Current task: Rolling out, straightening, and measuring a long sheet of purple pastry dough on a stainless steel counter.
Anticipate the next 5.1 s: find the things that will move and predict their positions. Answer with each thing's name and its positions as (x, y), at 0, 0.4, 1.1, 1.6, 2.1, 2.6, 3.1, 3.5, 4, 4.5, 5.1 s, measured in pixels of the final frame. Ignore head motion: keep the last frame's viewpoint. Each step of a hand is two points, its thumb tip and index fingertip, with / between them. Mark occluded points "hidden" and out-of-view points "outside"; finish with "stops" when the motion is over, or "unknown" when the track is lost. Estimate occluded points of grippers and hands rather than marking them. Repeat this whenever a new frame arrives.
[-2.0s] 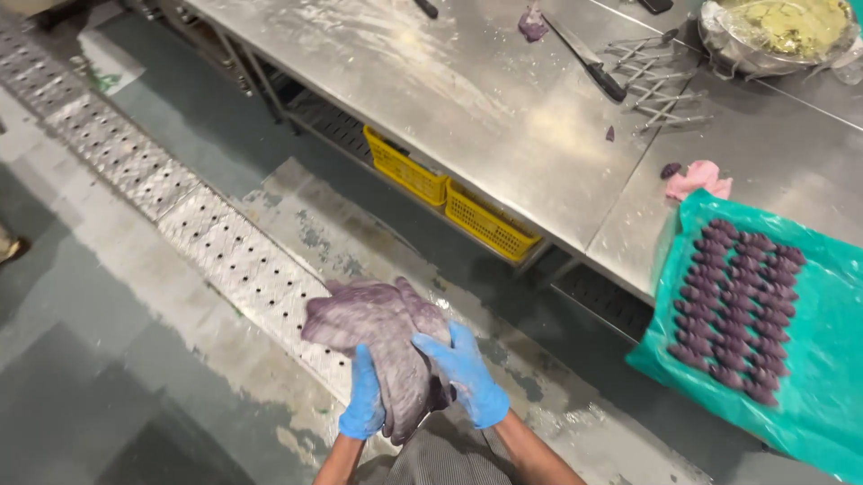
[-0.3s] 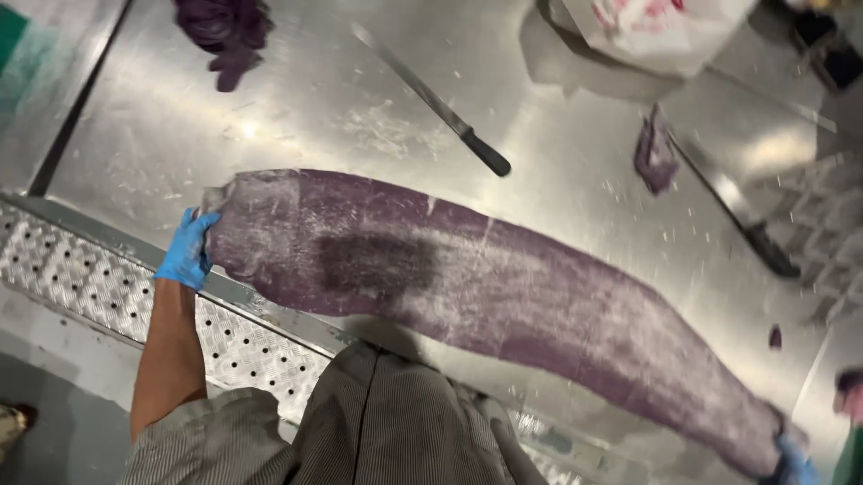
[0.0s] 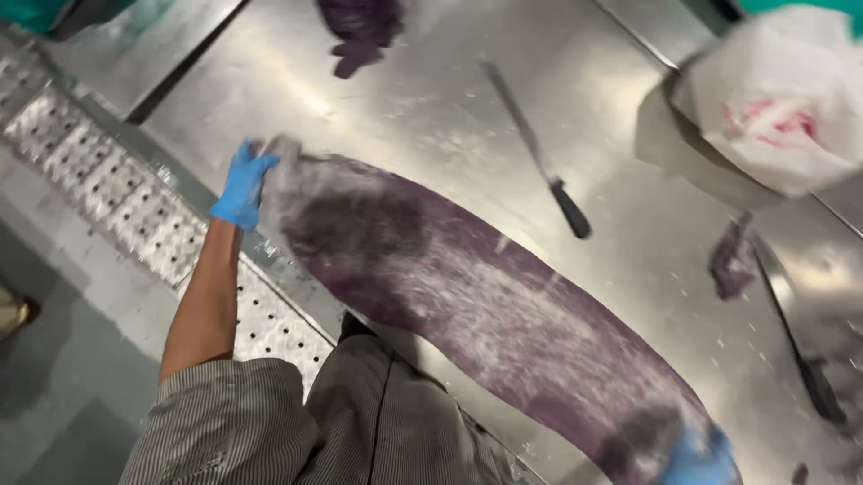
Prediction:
long purple dough sheet: (492, 310) (500, 295) (445, 255) (445, 247) (430, 222) (449, 242) (483, 272) (505, 295) (542, 331) (540, 337) (529, 329)
left hand: (274, 156)/(270, 145) (268, 128)/(243, 111) (289, 149)/(285, 154) (221, 125)/(222, 129) (212, 103)/(176, 80) (268, 62)/(266, 60) (290, 54)/(279, 36) (412, 303)/(438, 262) (477, 376)/(510, 368) (477, 334)/(485, 324) (450, 340)/(475, 334)
right hand: (659, 387)/(684, 380) (353, 150)/(376, 122) (292, 121)/(315, 120) (327, 99)/(341, 112) (314, 83)/(334, 73) (301, 58)/(319, 60) (401, 207)/(421, 193) outside outside outside outside

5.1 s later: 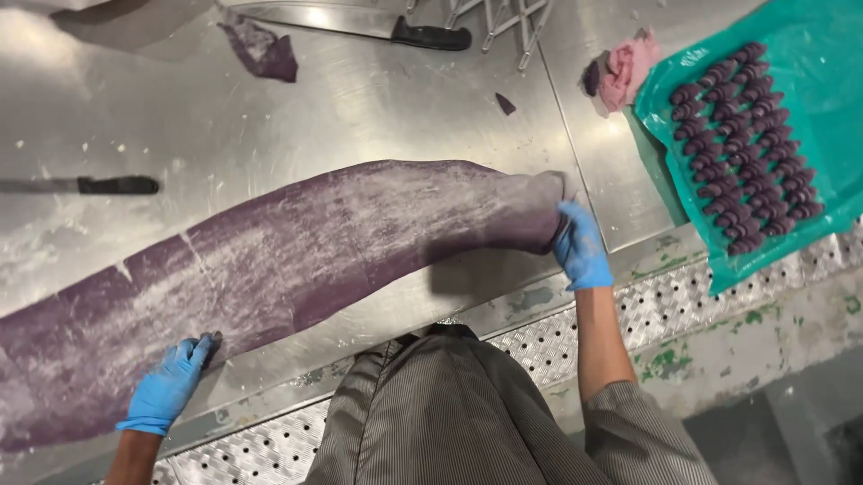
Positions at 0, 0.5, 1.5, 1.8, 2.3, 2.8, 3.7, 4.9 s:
long purple dough sheet: (256, 276) (236, 274) (232, 273) (221, 280) (228, 292) (233, 295) (251, 283) (254, 276)
left hand: (203, 366)/(216, 338) (234, 347)/(221, 335) (272, 304)/(263, 294) (282, 291)/(266, 287) (323, 356)/(311, 348) (428, 203)/(415, 168) (477, 134)/(454, 148) (520, 124)/(513, 126)
right hand: (554, 212)/(548, 209) (526, 211)/(516, 208) (520, 206)/(517, 200) (489, 194)/(488, 199) (541, 262)/(534, 260) (532, 173)/(556, 173) (518, 169)/(528, 185) (586, 159)/(576, 150)

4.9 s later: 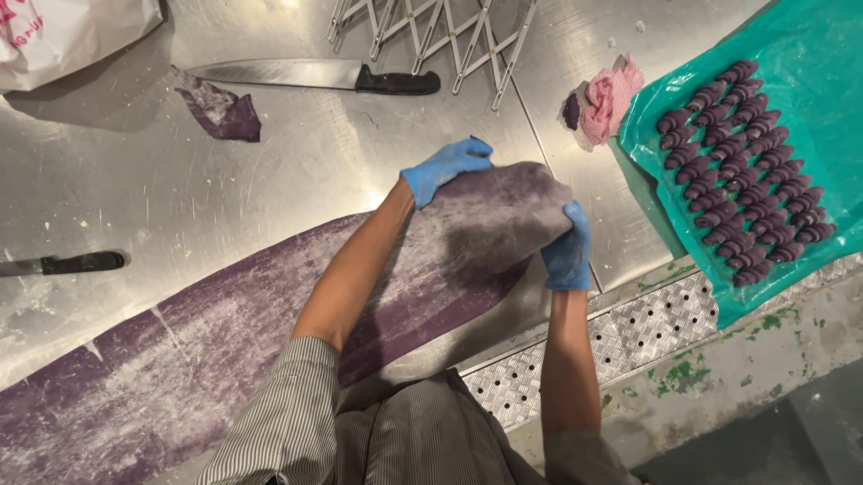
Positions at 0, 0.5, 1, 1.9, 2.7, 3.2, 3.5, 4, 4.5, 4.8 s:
long purple dough sheet: (216, 357) (231, 347) (229, 345) (218, 347) (196, 363) (167, 384) (171, 391) (192, 379) (111, 402) (119, 408)
left hand: (491, 171)/(485, 171) (525, 172)/(507, 176) (535, 170)/(523, 166) (450, 335)/(430, 285) (233, 277)/(202, 249) (228, 259)/(216, 259) (163, 307)/(145, 318) (21, 375)/(15, 386) outside outside
right hand: (563, 204)/(553, 195) (531, 209)/(530, 192) (516, 233)/(514, 226) (523, 249)/(533, 247) (379, 212)/(382, 182) (395, 207)/(419, 187) (377, 205)/(403, 196) (232, 251)/(265, 238) (63, 366)/(104, 339) (72, 374)/(106, 345)

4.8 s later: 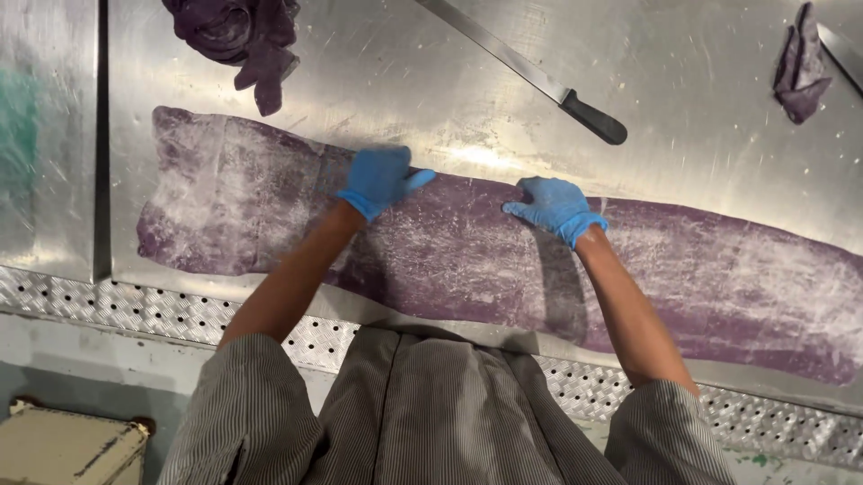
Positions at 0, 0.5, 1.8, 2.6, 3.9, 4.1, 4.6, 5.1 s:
long purple dough sheet: (539, 267) (543, 251) (540, 243) (539, 235) (557, 238) (551, 245) (517, 255) (509, 260)
left hand: (431, 173)/(398, 173) (448, 160)/(416, 152) (423, 289)/(447, 274) (475, 291)/(470, 280) (363, 278)/(376, 259) (337, 272)/(345, 252) (334, 279)/(332, 254) (269, 263)/(277, 244)
right hand: (505, 207)/(527, 197) (518, 191)/(540, 187) (570, 333)/(571, 313) (550, 325)/(555, 313) (555, 332)/(550, 317) (501, 317)/(500, 301) (349, 278)/(347, 258) (325, 275)/(324, 253)

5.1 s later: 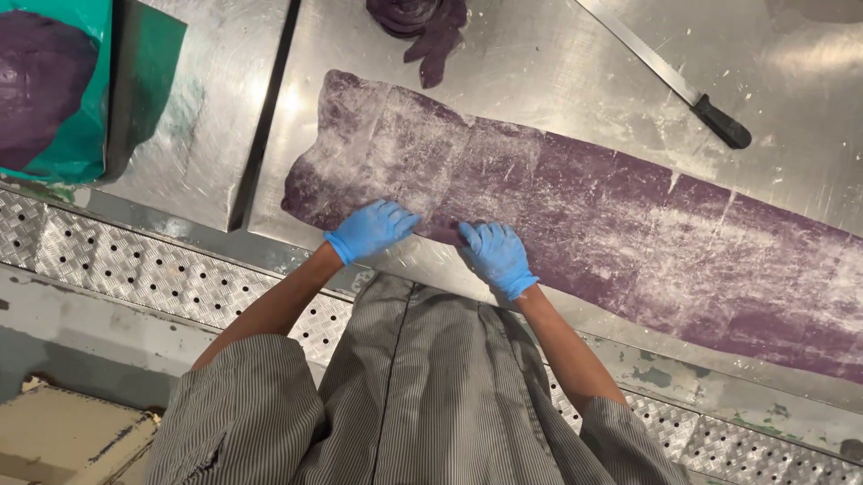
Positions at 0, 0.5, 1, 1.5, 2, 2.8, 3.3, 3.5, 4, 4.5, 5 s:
long purple dough sheet: (641, 247) (641, 247) (645, 245) (647, 245) (647, 245) (656, 246) (660, 250) (657, 254) (652, 246) (638, 237) (627, 264)
left hand: (405, 230)/(417, 212) (380, 226)/(392, 208) (396, 246)/(412, 224) (396, 273)/(417, 239) (472, 271)/(495, 241) (501, 263)/(506, 253) (463, 273)/(482, 259) (452, 279)/(474, 265) (431, 126)/(422, 75) (406, 123)/(386, 98) (343, 197)/(342, 195)
right hand: (462, 246)/(465, 224) (455, 238)/(462, 227) (436, 254)/(430, 231) (449, 276)/(446, 243) (520, 285)/(530, 256) (528, 276)/(535, 258) (532, 283)/(535, 268) (533, 279)/(536, 259) (521, 148)/(547, 108) (525, 154)/(546, 137) (522, 258)/(519, 231)

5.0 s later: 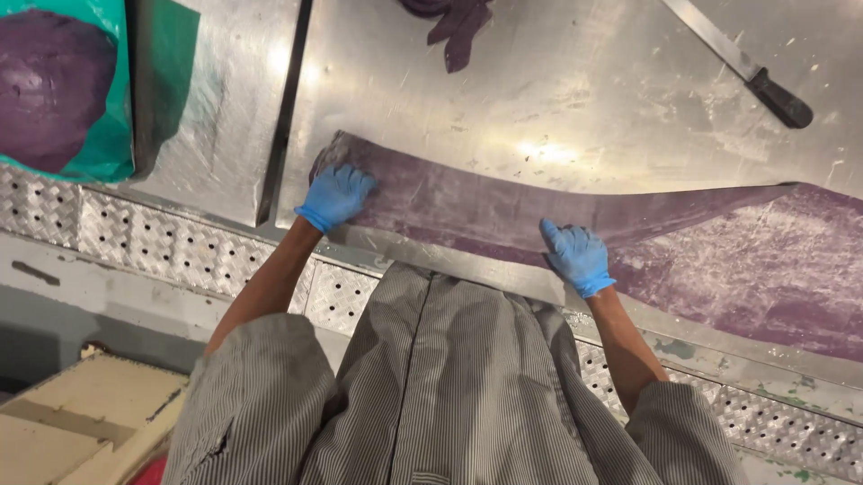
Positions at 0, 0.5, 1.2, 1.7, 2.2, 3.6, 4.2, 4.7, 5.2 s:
long purple dough sheet: (661, 256) (657, 261) (659, 260) (651, 259) (674, 250) (700, 279) (680, 268) (695, 272) (704, 275)
left hand: (365, 187)/(364, 186) (359, 207)/(368, 198) (373, 216)/(402, 205) (324, 207)/(343, 186) (438, 249)/(444, 216) (553, 254)/(578, 240) (567, 245)/(593, 226) (593, 271)/(628, 261) (659, 311)/(693, 291)
right hand: (548, 246)/(546, 220) (546, 259)/(543, 229) (475, 255)/(467, 237) (470, 252)/(460, 236) (634, 249)/(652, 228) (745, 296)/(748, 273) (723, 309)/(741, 280) (702, 308)/(720, 288) (694, 314)/(705, 299)

